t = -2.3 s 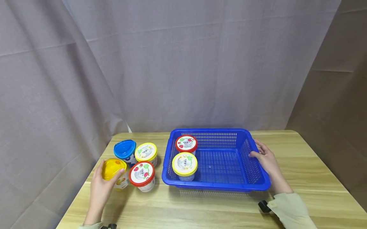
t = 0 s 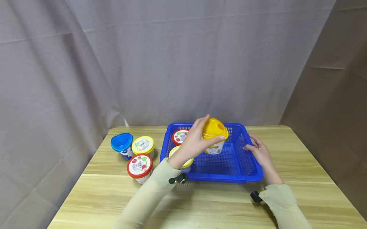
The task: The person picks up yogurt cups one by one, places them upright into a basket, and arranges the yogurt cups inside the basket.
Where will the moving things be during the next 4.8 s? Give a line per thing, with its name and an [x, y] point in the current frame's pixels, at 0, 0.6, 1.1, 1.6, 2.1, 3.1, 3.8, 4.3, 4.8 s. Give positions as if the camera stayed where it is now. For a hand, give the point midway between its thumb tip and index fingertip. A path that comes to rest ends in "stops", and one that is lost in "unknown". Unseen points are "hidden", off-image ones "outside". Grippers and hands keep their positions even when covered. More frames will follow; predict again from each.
yogurt cup with triangular yellow lid: [214, 135] [229, 145] [233, 144] [234, 139] [234, 138] [232, 139] stops
left hand: [222, 125] [241, 135] [246, 134] [247, 130] [244, 129] [242, 131] [241, 132] [242, 131] [234, 121]

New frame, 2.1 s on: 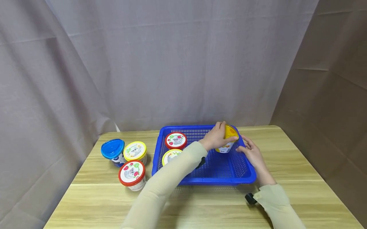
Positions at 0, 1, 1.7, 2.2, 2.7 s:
left hand: [236, 129] [234, 132] [234, 133] [234, 131] [226, 122]

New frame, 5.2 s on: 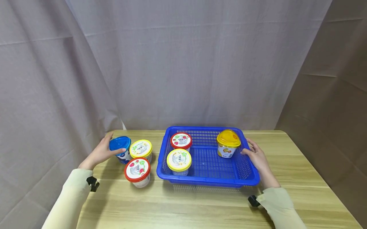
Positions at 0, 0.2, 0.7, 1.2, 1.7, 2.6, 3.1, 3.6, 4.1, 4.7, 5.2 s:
yogurt cup with triangular blue lid: [122, 149] [121, 149] [121, 149] [121, 149] [122, 147] [122, 147] [113, 147] [108, 141] [112, 133] [132, 123] [149, 119]
left hand: [126, 141] [126, 141] [125, 144] [124, 145] [125, 143] [124, 144] [115, 144] [110, 137] [114, 130] [135, 120] [152, 115]

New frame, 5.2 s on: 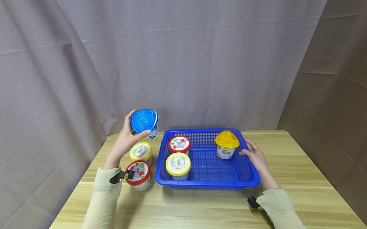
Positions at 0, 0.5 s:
yogurt cup with triangular blue lid: [145, 123] [163, 118]
left hand: [149, 120] [166, 114]

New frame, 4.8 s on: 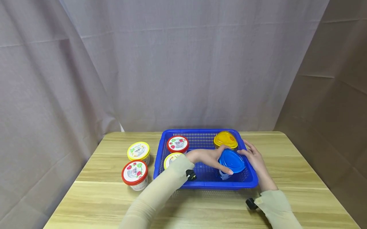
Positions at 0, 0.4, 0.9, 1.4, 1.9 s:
left hand: [236, 158] [234, 157] [235, 156] [234, 151] [225, 143]

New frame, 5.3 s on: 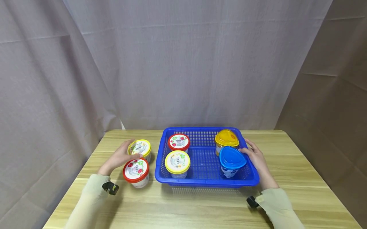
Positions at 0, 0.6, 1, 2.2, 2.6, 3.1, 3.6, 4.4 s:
round yogurt cup with yellow-rimmed white lid: [140, 151] [141, 151] [141, 151] [141, 150] [141, 150] [141, 149] [137, 142] [145, 121]
left hand: [145, 147] [146, 147] [146, 147] [147, 147] [148, 147] [148, 146] [143, 138] [150, 117]

